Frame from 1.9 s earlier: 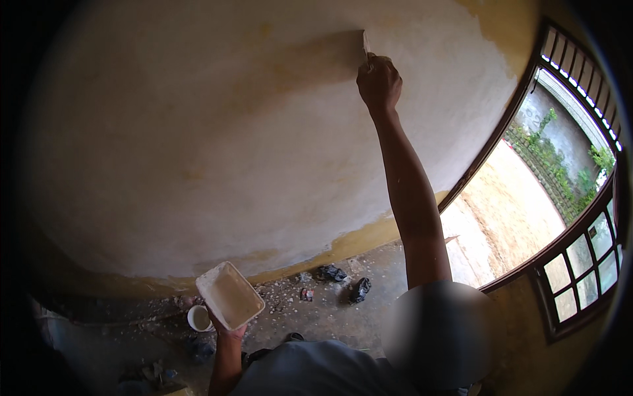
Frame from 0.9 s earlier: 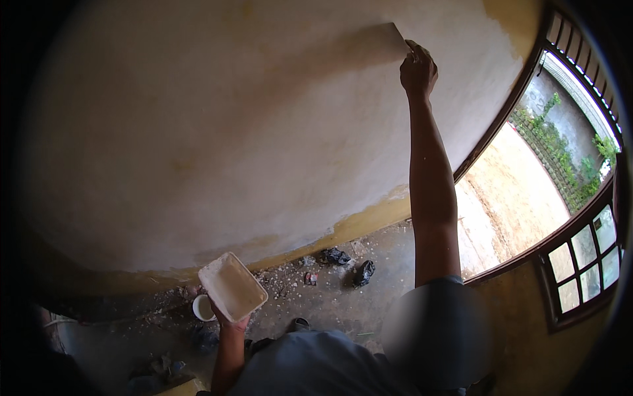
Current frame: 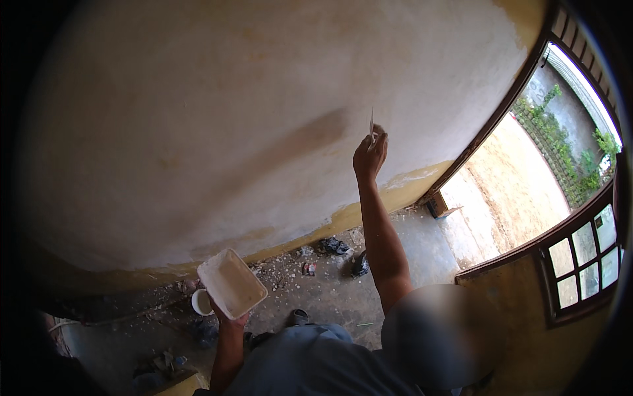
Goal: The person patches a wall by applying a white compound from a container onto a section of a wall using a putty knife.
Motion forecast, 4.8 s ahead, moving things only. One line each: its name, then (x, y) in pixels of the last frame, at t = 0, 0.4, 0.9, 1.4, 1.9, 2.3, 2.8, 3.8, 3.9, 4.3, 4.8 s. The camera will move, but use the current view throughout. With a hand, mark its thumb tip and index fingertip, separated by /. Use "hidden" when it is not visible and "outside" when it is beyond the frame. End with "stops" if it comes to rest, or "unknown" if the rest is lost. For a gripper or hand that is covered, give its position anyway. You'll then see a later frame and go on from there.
putty knife: (372, 127) (370, 59) (406, 66) (400, 68) (425, 100) (417, 62) (386, 53) (402, 73) (371, 86) (373, 79) (376, 70)
right hand: (368, 139)/(374, 126) (369, 77)/(373, 67) (417, 63)/(420, 63) (399, 80)/(402, 67) (428, 93)/(431, 92) (416, 61)/(419, 64) (386, 77)/(389, 69) (406, 87)/(407, 82) (386, 97)/(387, 89) (400, 5)/outside (372, 83)/(370, 74)

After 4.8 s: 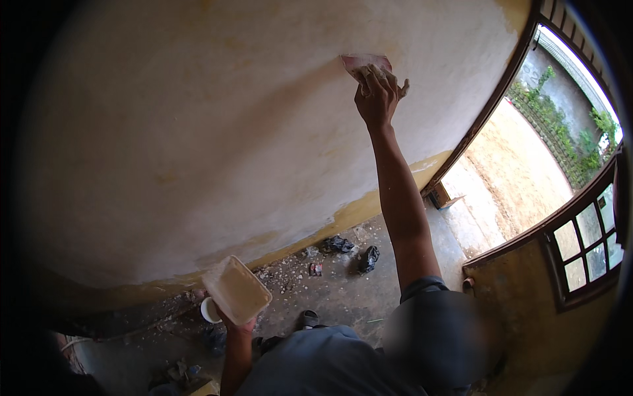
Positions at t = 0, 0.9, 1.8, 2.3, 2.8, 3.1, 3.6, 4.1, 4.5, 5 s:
putty knife: (366, 65) (408, 86) (381, 69) (334, 75) (290, 122) (378, 90) (321, 103) (380, 68) (318, 109) (299, 102)
right hand: (364, 79)/(360, 70) (398, 95)/(405, 88) (388, 72)/(391, 73) (345, 89)/(346, 82) (310, 129)/(309, 116) (381, 91)/(385, 86) (329, 115)/(331, 105) (388, 78)/(388, 75) (326, 125)/(324, 120) (298, 128)/(292, 115)

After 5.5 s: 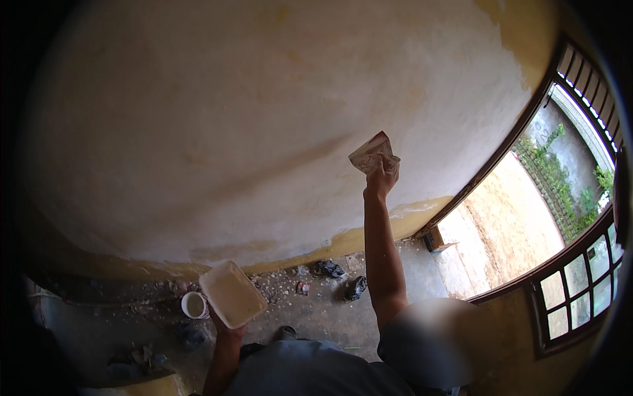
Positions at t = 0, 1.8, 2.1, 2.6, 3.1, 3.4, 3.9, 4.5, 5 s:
putty knife: (374, 153) (358, 333) (272, 242) (181, 258) (183, 259) (191, 254) (228, 247) (372, 147) (374, 134)
rectangular plastic tub of compound: (232, 294) (213, 284) (208, 274) (187, 272) (186, 264) (186, 264) (194, 259) (200, 272) hidden
left hand: (208, 293)/(223, 279) (188, 278)/(204, 264) (180, 264)/(201, 251) (161, 266)/(182, 250) (161, 257)/(181, 244) (162, 253)/(182, 239) (180, 242)/(197, 233) (180, 269)/(192, 256) unknown
right hand: (379, 157)/(381, 156) (360, 330)/(360, 328) (285, 245)/(287, 236) (184, 258)/(185, 246) (182, 252)/(185, 240) (191, 245)/(194, 238) (236, 239)/(237, 235) (367, 160)/(374, 152) (376, 137)/(374, 135)

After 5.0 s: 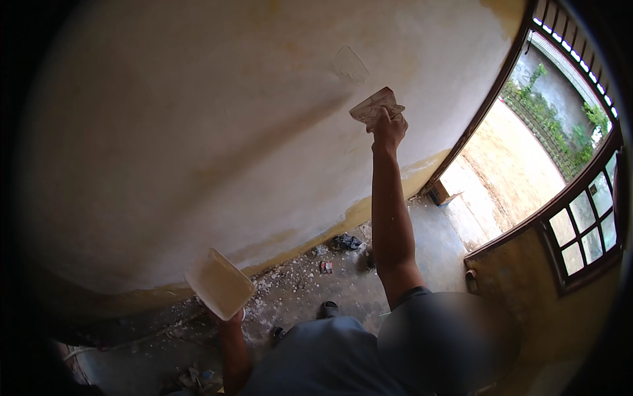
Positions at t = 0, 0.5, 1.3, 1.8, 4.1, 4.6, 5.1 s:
putty knife: (375, 107) (349, 46) (373, 106) (371, 40) (410, 51) (427, 41) (391, 72)
right hand: (378, 110)/(374, 108) (338, 56)/(343, 59) (378, 115)/(379, 105) (370, 50)/(374, 51) (410, 55)/(414, 54) (428, 52)/(432, 50) (397, 81)/(397, 75)

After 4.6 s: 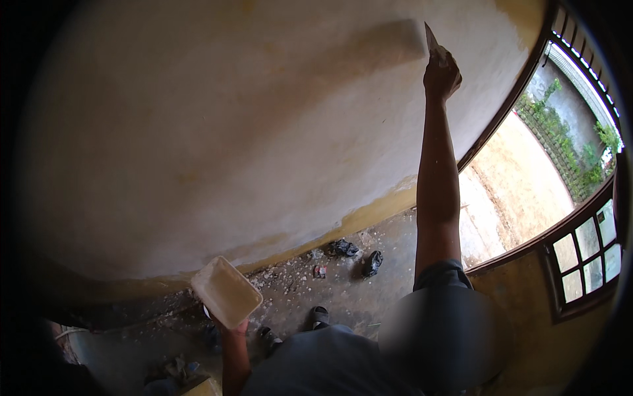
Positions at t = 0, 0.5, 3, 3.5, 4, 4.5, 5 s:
putty knife: (432, 43) (390, 75) (317, 125) (225, 266) (233, 260) (255, 252) (350, 185)
rectangular plastic tub of compound: hidden (227, 292) hidden (226, 281) (232, 272) (233, 270) (229, 276)
right hand: (432, 54)/(437, 52) (395, 86)/(396, 79) (311, 141)/(320, 133) (229, 257)/(231, 242) (236, 255)/(241, 242) (259, 240)/(260, 235) (354, 192)/(353, 192)

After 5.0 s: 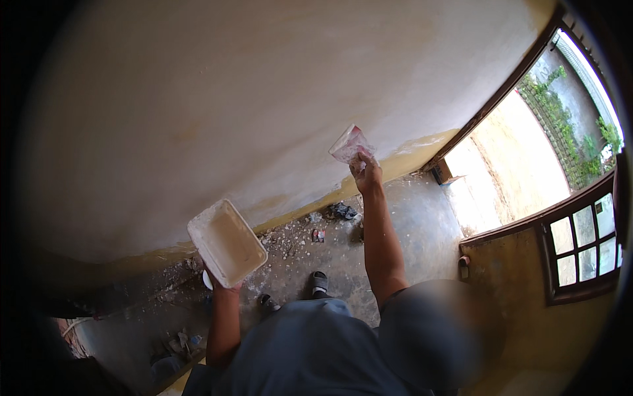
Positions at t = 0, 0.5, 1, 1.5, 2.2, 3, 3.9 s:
putty knife: (351, 146) (373, 71) (345, 138) (363, 148) (376, 142) (379, 93) (324, 149)
rectangular plastic tub of compound: (228, 244) (215, 260) (221, 268) (234, 266) (254, 262) (255, 265) (248, 278)
left hand: (206, 250)/(217, 234) (199, 267)/(210, 252) (206, 272)/(216, 256) unknown
right hand: (356, 153)/(355, 153) (380, 74)/(382, 69) (349, 132)/(348, 131) (364, 149)/(364, 144) (377, 138)/(377, 133) (372, 100)/(377, 97) (336, 150)/(335, 142)

